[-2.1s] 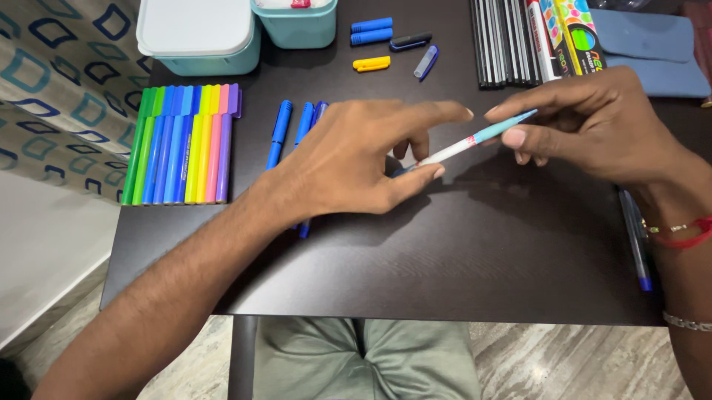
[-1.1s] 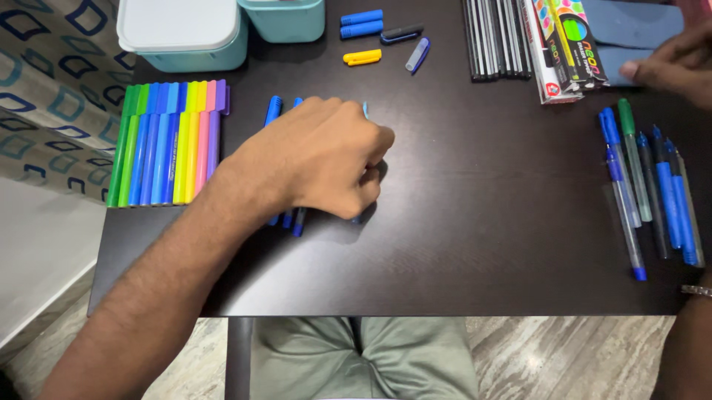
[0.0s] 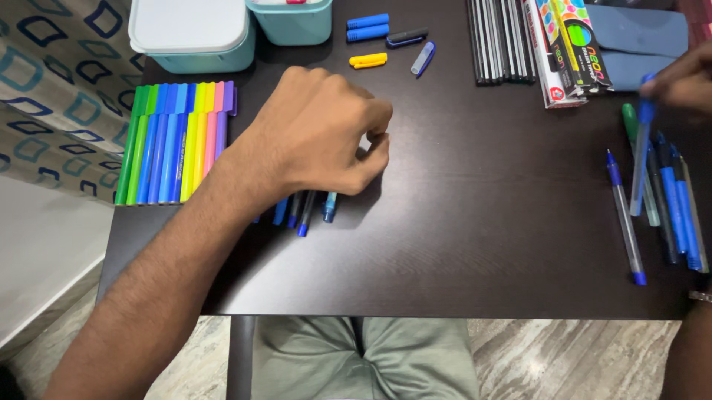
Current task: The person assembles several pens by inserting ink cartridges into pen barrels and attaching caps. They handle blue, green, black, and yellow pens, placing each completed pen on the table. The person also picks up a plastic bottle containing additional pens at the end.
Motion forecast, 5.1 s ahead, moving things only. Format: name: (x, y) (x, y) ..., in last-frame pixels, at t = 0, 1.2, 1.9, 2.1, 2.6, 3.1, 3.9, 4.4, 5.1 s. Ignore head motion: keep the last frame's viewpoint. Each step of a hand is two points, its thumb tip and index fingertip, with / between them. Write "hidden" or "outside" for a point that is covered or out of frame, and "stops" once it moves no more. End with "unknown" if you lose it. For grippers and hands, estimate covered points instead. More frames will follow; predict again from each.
translucent pen with bright blue cap: (642, 147) (484, 135) (464, 141) (463, 141) (462, 107) (464, 106) (466, 108) (461, 112) (405, 136)
left hand: (371, 141)/(357, 136) (456, 185)/(486, 112) (435, 167)/(469, 110) (430, 164)/(459, 130) (413, 107)/(429, 93) (415, 110)/(433, 91) (400, 115)/(429, 96) (401, 123)/(435, 99) (399, 156)/(400, 147)
right hand: (624, 96)/(640, 98) (539, 92)/(529, 107) (561, 67)/(561, 46) (515, 122)/(521, 71) (507, 125)/(509, 106) (501, 117)/(521, 105) (509, 113)/(526, 97) (512, 115)/(520, 101) (646, 40)/(651, 43)

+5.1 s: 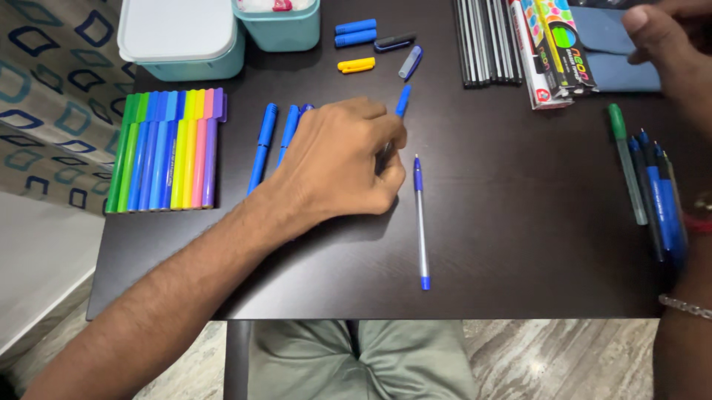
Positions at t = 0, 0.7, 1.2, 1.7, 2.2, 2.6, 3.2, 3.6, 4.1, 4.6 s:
translucent pen with bright blue cap: (392, 140) (394, 153) (393, 158) (395, 156) (395, 156) (395, 156) (400, 149) (391, 140) (395, 140) (388, 137)
clear pen with dark blue grip: (422, 222) (422, 222) (422, 222) (422, 222) (422, 222) (434, 214) (464, 196) (465, 195) (453, 207) (424, 205)
green capped pen: (627, 163) (626, 161) (644, 111) (462, 137) (381, 102) (391, 147) (406, 143) (397, 145) (403, 126) (391, 145)
left hand: (387, 160)/(388, 151) (393, 168)/(394, 153) (408, 135)/(408, 125) (453, 170)/(450, 124) (384, 110)/(368, 108) (393, 151)/(370, 154) (403, 164)/(384, 160) (405, 162)/(361, 174) (399, 151)/(379, 152) (395, 157)/(360, 172)
right hand: (627, 41)/(633, 43) (606, 124)/(642, 127) (651, 71)/(656, 81) (521, 101)/(504, 101) (439, 169)/(435, 143) (437, 191)/(441, 174) (456, 154)/(464, 139) (455, 139)/(471, 124) (447, 153)/(450, 137) (465, 121)/(470, 110)

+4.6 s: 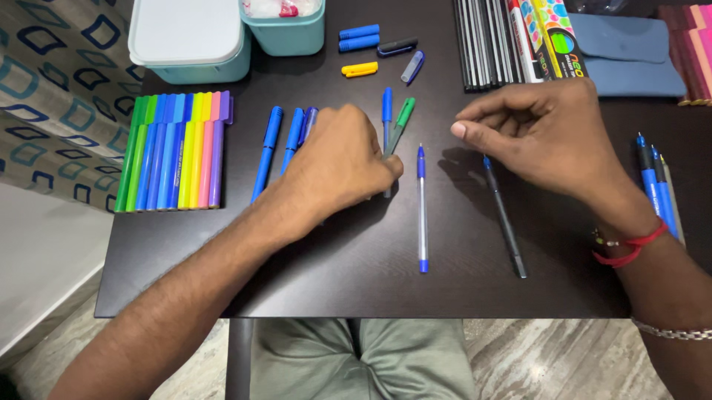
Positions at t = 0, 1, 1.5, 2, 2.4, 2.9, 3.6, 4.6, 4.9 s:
translucent pen with bright blue cap: (387, 142) (513, 96) (501, 106) (478, 111) (473, 97) stops
clear pen with dark blue grip: (422, 209) (368, 209) (351, 216) (351, 216) (351, 216) (351, 216) (365, 206) (471, 71) (467, 74)
green capped pen: (389, 150) (503, 109) (495, 101) (473, 112) stops
clear pen cap with blue clip: (413, 68) (413, 68) (413, 68) (413, 68) (413, 68) (413, 68) (413, 68) (415, 75) (397, 97)
left hand: (394, 162)/(359, 176) (453, 173)/(438, 139) (444, 216)/(444, 175) (454, 247)/(470, 179) (454, 250)/(468, 177) (371, 138)/(375, 121) (381, 184)/(349, 175) (414, 132)/(415, 51) (388, 130)/(404, 63)
right hand: (463, 128)/(468, 116) (504, 93)/(492, 90) (479, 118)/(465, 87) (463, 120)/(463, 97) (485, 118)/(470, 105) (443, 157)/(451, 146) (427, 181)/(431, 168) (462, 102)/(471, 95) (460, 103)/(470, 96)

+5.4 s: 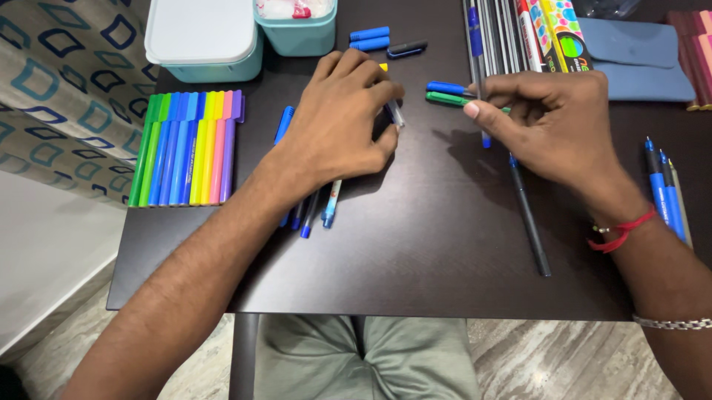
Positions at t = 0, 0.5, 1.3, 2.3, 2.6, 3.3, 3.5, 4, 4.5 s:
clear pen with dark blue grip: (478, 72) (483, 111) (477, 114) (476, 113) (476, 112) (478, 118) (478, 119) (478, 120) (464, 111)
clear pen cap with blue clip: (394, 112) (405, 103) (406, 100) (419, 113) (419, 112) (423, 115) (423, 115) (427, 119) (398, 84)
left hand: (388, 133)/(393, 97) (400, 105)/(390, 97) (407, 108)/(407, 87) (422, 127)/(423, 103) (423, 127)/(424, 104) (423, 128)/(427, 110) (420, 129)/(426, 109) (421, 131)/(428, 112) (414, 87)/(412, 61)
right hand: (475, 104)/(480, 87) (475, 121)/(482, 97) (481, 123)/(482, 101) (479, 118)/(500, 102) (479, 121)/(503, 102) (480, 128)/(503, 104) (484, 130)/(502, 109) (481, 120)/(497, 106) (470, 132)/(490, 99)

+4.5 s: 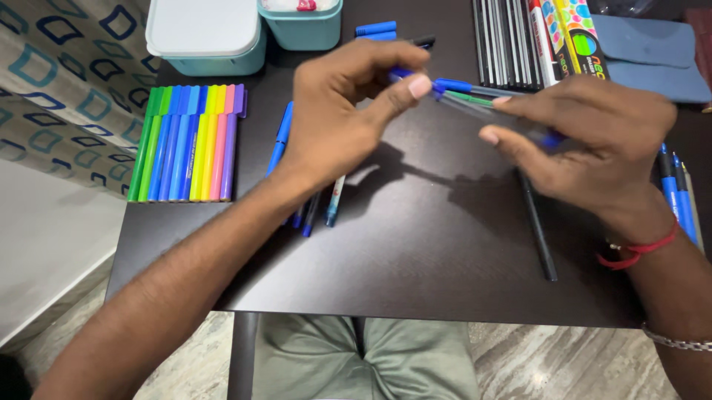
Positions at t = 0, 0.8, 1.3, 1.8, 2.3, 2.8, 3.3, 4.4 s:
clear pen with dark blue grip: (476, 109) (368, 159) (367, 168) (355, 173) stops
black gel pen: (535, 218) (535, 218) (535, 218) (535, 218) (550, 213) (535, 145) (525, 131) (547, 105)
clear pen cap with blue clip: (407, 79) (387, 110) (372, 117) (363, 123) (372, 126) (372, 126) (372, 126) hidden
black pen cap with blue clip: (416, 43) (416, 43) (416, 43) (416, 43) (416, 43) (416, 43) (421, 42) (418, 90)
left hand: (423, 83)/(422, 55) (401, 126)/(385, 100) (380, 135)/(379, 101) (362, 142)/(374, 97) (415, 129)/(389, 73) (423, 123)/(400, 69) (422, 53)/(430, 7) (405, 91)/(429, 73)
right hand: (481, 131)/(502, 97) (492, 127)/(508, 106) (504, 109)/(521, 95) (515, 146)/(555, 137) (517, 201)/(538, 189) (538, 128)/(546, 118) (539, 118)/(548, 105) (538, 109)/(528, 79)

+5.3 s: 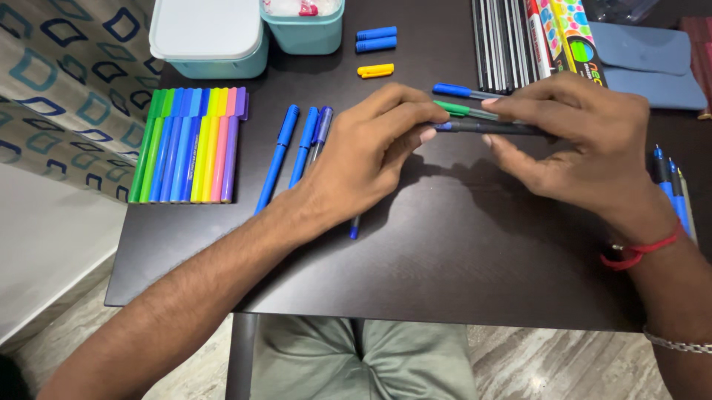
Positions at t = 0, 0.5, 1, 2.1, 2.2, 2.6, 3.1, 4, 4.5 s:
black gel pen: (498, 129) (491, 127) (488, 128) (485, 130) (484, 131) (484, 133) (480, 136) (476, 138) (480, 131)
right hand: (493, 134)/(492, 102) (499, 135)/(504, 111) (491, 137)/(500, 112) (490, 142)/(501, 113) (487, 141)/(496, 114) (489, 142)/(494, 119) (486, 147)/(492, 123) (479, 148)/(481, 123) (486, 144)/(485, 115)

